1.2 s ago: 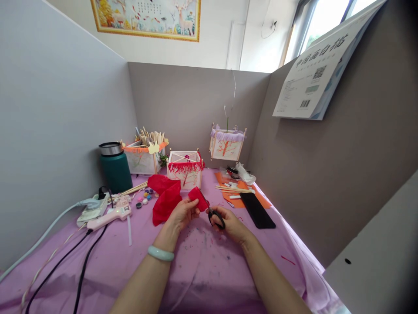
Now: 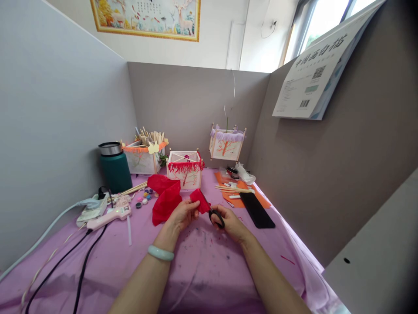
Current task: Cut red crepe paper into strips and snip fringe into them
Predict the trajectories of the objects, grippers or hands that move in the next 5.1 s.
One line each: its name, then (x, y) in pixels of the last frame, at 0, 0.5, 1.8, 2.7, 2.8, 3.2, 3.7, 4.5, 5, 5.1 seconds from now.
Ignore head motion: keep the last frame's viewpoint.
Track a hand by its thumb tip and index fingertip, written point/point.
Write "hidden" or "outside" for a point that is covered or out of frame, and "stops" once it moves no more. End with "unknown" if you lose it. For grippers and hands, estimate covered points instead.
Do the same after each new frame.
red crepe paper strip: (201, 201) (196, 197) (190, 196) stops
left hand: (202, 202)/(200, 205) (197, 198)/(193, 201) (188, 195)/(184, 198) (189, 196)/(185, 198) (189, 196)/(185, 198) (187, 196)/(183, 198) (188, 195)/(184, 197) (195, 198)/(193, 197) stops

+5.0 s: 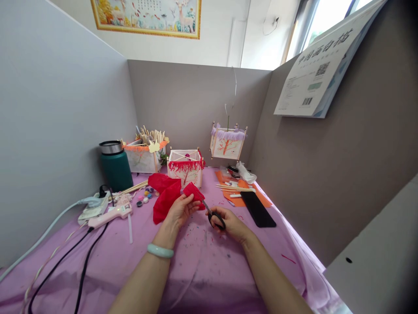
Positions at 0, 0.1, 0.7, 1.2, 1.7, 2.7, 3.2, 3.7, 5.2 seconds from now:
left hand: (194, 196)/(193, 196) (194, 196)/(192, 196) (194, 197)/(195, 195) (194, 196)/(193, 195) (196, 197)/(195, 196) (196, 197)/(196, 196) (200, 200)/(201, 198) stops

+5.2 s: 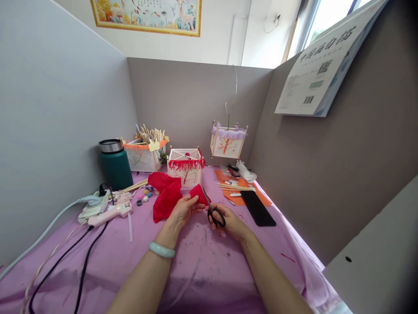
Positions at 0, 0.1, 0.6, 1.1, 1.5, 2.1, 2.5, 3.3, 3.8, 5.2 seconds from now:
black-handled scissors: (212, 209) (213, 209) (221, 204) (222, 203) (226, 202) (219, 207) (211, 213) (211, 218) (211, 215) (214, 214)
red crepe paper strip: (199, 194) (198, 194) (206, 198) (207, 202) (210, 202) (200, 199) (196, 202) (188, 196) (194, 197) (198, 198)
left hand: (200, 197)/(201, 197) (197, 194)/(199, 197) (203, 197)/(205, 203) (199, 196)/(204, 197) (204, 212)/(210, 198) (204, 201)/(202, 203) (195, 193)/(194, 193) (189, 188)/(188, 190) (194, 190)/(192, 191) (198, 194)/(197, 191)
right hand: (213, 212)/(208, 211) (213, 211)/(209, 210) (214, 207)/(217, 198) (216, 207)/(218, 199) (221, 204)/(221, 198) (214, 211)/(213, 204) (209, 217)/(208, 211) (212, 218)/(205, 219) (212, 214)/(207, 216) (211, 213)/(208, 212)

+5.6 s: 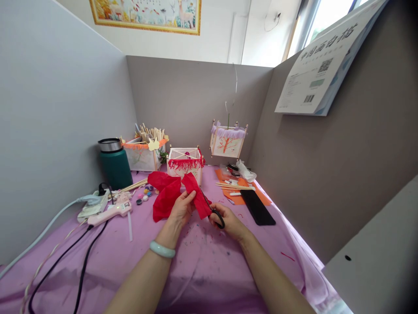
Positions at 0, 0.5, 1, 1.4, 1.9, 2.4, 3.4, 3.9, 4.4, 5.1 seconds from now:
black-handled scissors: (214, 214) (214, 213) (214, 207) (213, 205) (217, 206) (218, 208) (225, 219) stops
red crepe paper strip: (198, 197) (199, 197) (198, 196) (195, 198) (199, 202) (201, 202) (212, 205) (207, 209) (194, 205) (212, 205)
red crepe paper strip: hidden hidden hidden hidden hidden hidden hidden hidden (221, 205) (219, 217)
left hand: (198, 192)/(196, 191) (199, 194)/(199, 192) (198, 193)/(197, 192) (198, 194)/(194, 190) (202, 197)/(201, 194) (204, 200)/(205, 197) (201, 194)/(199, 195) (207, 200)/(208, 202) (199, 196)/(199, 196) (209, 205)/(206, 207)
right hand: (209, 215)/(208, 212) (209, 213)/(207, 211) (211, 208)/(211, 205) (215, 210)/(218, 196) (217, 208)/(221, 202) (217, 205)/(218, 202) (226, 195)/(225, 198) (221, 198)/(220, 203) (233, 197)/(237, 193) (226, 196)/(224, 201)

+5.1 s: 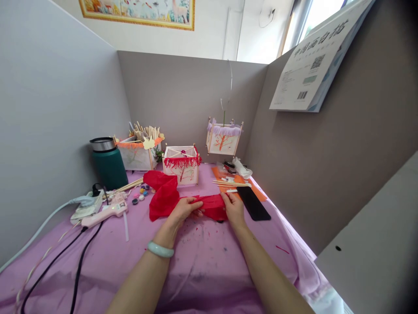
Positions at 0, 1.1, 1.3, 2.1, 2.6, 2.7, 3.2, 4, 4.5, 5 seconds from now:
red crepe paper strip: (209, 202) (197, 195) (197, 196) (200, 206) (204, 235) (201, 236) (202, 238) (204, 237) (202, 237) (204, 209)
red crepe paper strip: (216, 214) (219, 209) (214, 184) (196, 194) stops
left hand: (205, 203)/(203, 205) (185, 188)/(179, 187) (187, 189)/(181, 186) (191, 199)/(189, 194) (192, 256)/(195, 236) (197, 263)/(199, 240) (186, 261)/(185, 235) (186, 245)/(192, 242) (184, 234)/(181, 234) (201, 204)/(202, 203)
right hand: (222, 193)/(220, 198) (225, 195)/(224, 192) (222, 195)/(223, 187) (209, 206)/(208, 206) (196, 263)/(198, 231) (191, 274)/(195, 236) (213, 265)/(219, 232) (224, 244)/(218, 238) (221, 231)/(221, 233) (214, 201)/(213, 198)

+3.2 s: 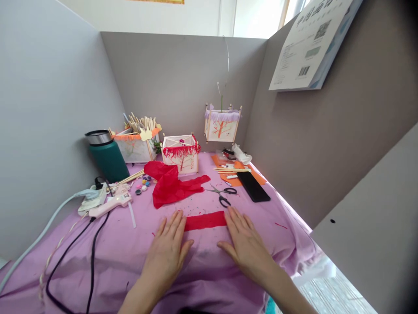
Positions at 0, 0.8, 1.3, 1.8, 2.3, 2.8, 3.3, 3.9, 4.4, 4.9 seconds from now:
red crepe paper strip: (205, 221) (207, 220) (205, 220) (206, 195) (209, 194) (209, 196) (208, 191) (203, 197) (210, 194) (208, 198)
left hand: (192, 241)/(189, 219) (191, 227)/(196, 224) (188, 218)/(186, 219) (202, 191)/(203, 189) (203, 193)/(203, 191) (208, 194)/(206, 196) (207, 193)/(206, 189) (203, 187)/(201, 191) (209, 196)/(208, 181) (205, 193)/(205, 188)
right hand: (217, 243)/(221, 214) (226, 225)/(221, 220) (223, 214)/(223, 216) (215, 187)/(214, 184) (213, 186)/(213, 187) (211, 187)/(212, 190) (213, 186)/(214, 190) (205, 193)/(207, 196) (214, 183)/(213, 189) (208, 191)/(207, 185)

